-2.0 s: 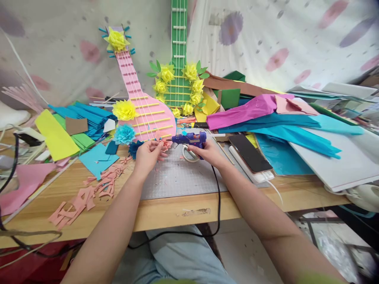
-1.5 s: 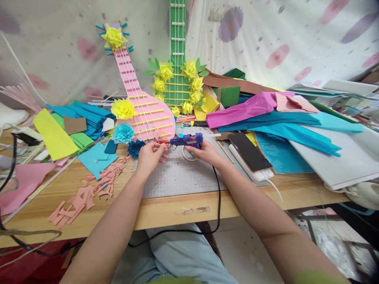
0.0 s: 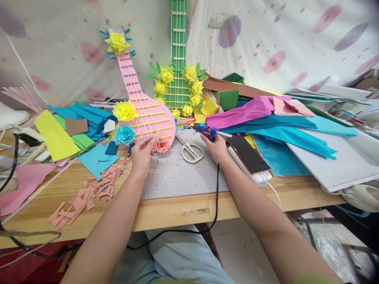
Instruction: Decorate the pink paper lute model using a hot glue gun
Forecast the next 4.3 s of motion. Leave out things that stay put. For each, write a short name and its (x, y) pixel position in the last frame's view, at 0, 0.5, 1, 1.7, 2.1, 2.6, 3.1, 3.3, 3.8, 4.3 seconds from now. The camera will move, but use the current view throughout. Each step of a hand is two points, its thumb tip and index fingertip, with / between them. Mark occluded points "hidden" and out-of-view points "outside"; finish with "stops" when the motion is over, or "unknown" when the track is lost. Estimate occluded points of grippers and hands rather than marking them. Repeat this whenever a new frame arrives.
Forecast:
left hand: (157, 138)/(155, 137) (156, 140)/(152, 141) (156, 137)/(153, 141) (173, 147)/(174, 138) (167, 154)/(171, 146) (166, 154)/(170, 148) stops
right hand: (200, 135)/(204, 136) (210, 130)/(225, 120) (154, 140)/(159, 140) (174, 129)/(180, 133) (173, 138)/(171, 139) (167, 140)/(167, 140) (164, 142)/(164, 140) (163, 141)/(163, 142) (164, 143)/(163, 142) (167, 144)/(164, 138)

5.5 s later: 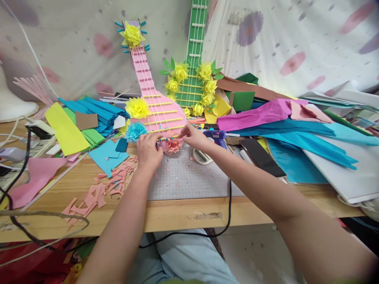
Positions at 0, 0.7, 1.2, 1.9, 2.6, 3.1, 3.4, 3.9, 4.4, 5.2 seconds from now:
blue-purple hot glue gun: (217, 136) (217, 136) (213, 134) (215, 131) (188, 150) (189, 151) (190, 150) (226, 131) (216, 135) (219, 138)
small thin decorative strip: hidden hidden hidden (165, 160) (163, 158) (163, 157) (163, 157) (162, 154) (160, 145) (158, 141)
left hand: (157, 145)/(162, 138) (166, 158)/(163, 159) (169, 153)/(166, 154) (169, 158)/(164, 158) (168, 160)/(158, 153) (167, 159)/(157, 152) (167, 158)/(157, 152) (163, 153)/(158, 154) (161, 145)/(156, 144) (159, 142)/(154, 137)
right hand: (184, 140)/(181, 134) (222, 151)/(233, 155) (212, 143)/(218, 144) (207, 142)/(206, 142) (186, 160)/(188, 160) (187, 160)/(188, 159) (188, 160)/(189, 158) (216, 136)/(215, 140) (211, 140)/(216, 139) (183, 153)/(179, 146)

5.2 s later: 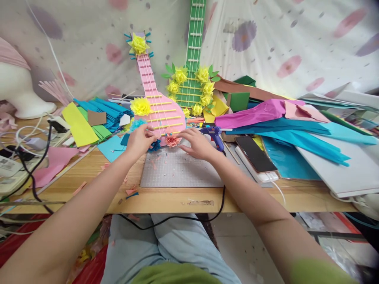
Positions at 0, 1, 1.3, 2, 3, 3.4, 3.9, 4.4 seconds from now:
small thin decorative strip: (158, 135) (164, 136) (166, 136) stops
left hand: (159, 136)/(154, 132) (163, 138)/(160, 131) (163, 138)/(160, 128) (165, 136)/(162, 128) (164, 140)/(165, 131) (164, 141)/(166, 130) (165, 141)/(165, 131) (163, 140)/(162, 129)
right hand: (179, 146)/(176, 140) (172, 150)/(169, 145) stops

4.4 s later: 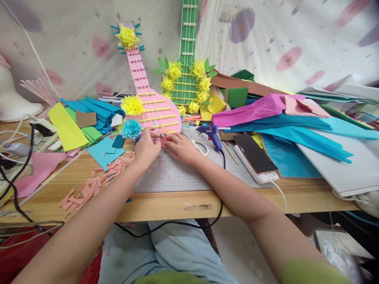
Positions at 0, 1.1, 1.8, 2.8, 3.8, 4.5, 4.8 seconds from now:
left hand: (156, 141)/(155, 130) (151, 135)/(150, 133) (141, 139)/(135, 139) (143, 140)/(139, 144) (170, 156)/(168, 152) stops
right hand: (167, 149)/(164, 146) (178, 140)/(174, 139) (173, 129)/(174, 130) (174, 131)/(177, 133) (172, 156)/(179, 152) (170, 159)/(176, 152) (170, 159)/(176, 152)

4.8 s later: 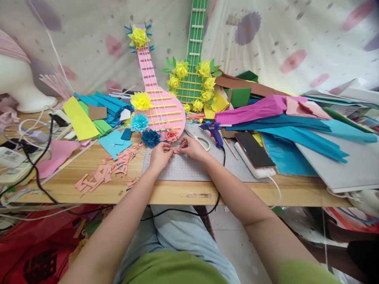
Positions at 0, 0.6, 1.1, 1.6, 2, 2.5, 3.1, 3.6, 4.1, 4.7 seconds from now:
blue-purple hot glue gun: (214, 130) (214, 130) (214, 130) (214, 130) (214, 130) (213, 130) (204, 129) (185, 140) stops
small blue decorative strip: (175, 146) (174, 146) (167, 144) (176, 143) (167, 142) (159, 140) (160, 142) stops
left hand: (174, 149)/(171, 147) (173, 149)/(170, 146) (170, 150)/(168, 143) (176, 153)/(176, 138) (170, 146)/(163, 138) (164, 141)/(152, 138) stops
right hand: (174, 151)/(180, 146) (177, 150)/(180, 145) (185, 137)/(188, 133) (175, 144)/(178, 139) (176, 138)/(181, 137) (213, 134)/(220, 133) (195, 133)/(198, 138) (179, 146)/(183, 149) stops

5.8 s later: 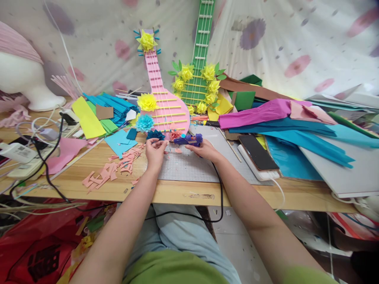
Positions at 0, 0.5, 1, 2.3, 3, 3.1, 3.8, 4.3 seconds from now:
blue-purple hot glue gun: (191, 140) (215, 131) hidden (216, 134) stops
small blue decorative strip: (166, 142) (162, 138) (159, 133) (164, 135) (166, 136) (166, 137) (165, 136) (159, 134)
left hand: (167, 141)/(157, 140) (162, 139)/(154, 138) (159, 135)/(151, 128) (169, 139)/(164, 134) (171, 138)/(164, 135) (171, 139)/(165, 136) (169, 138)/(164, 134) (163, 141)/(158, 133)
right hand: (184, 146)/(187, 148) (208, 133)/(212, 133) unknown

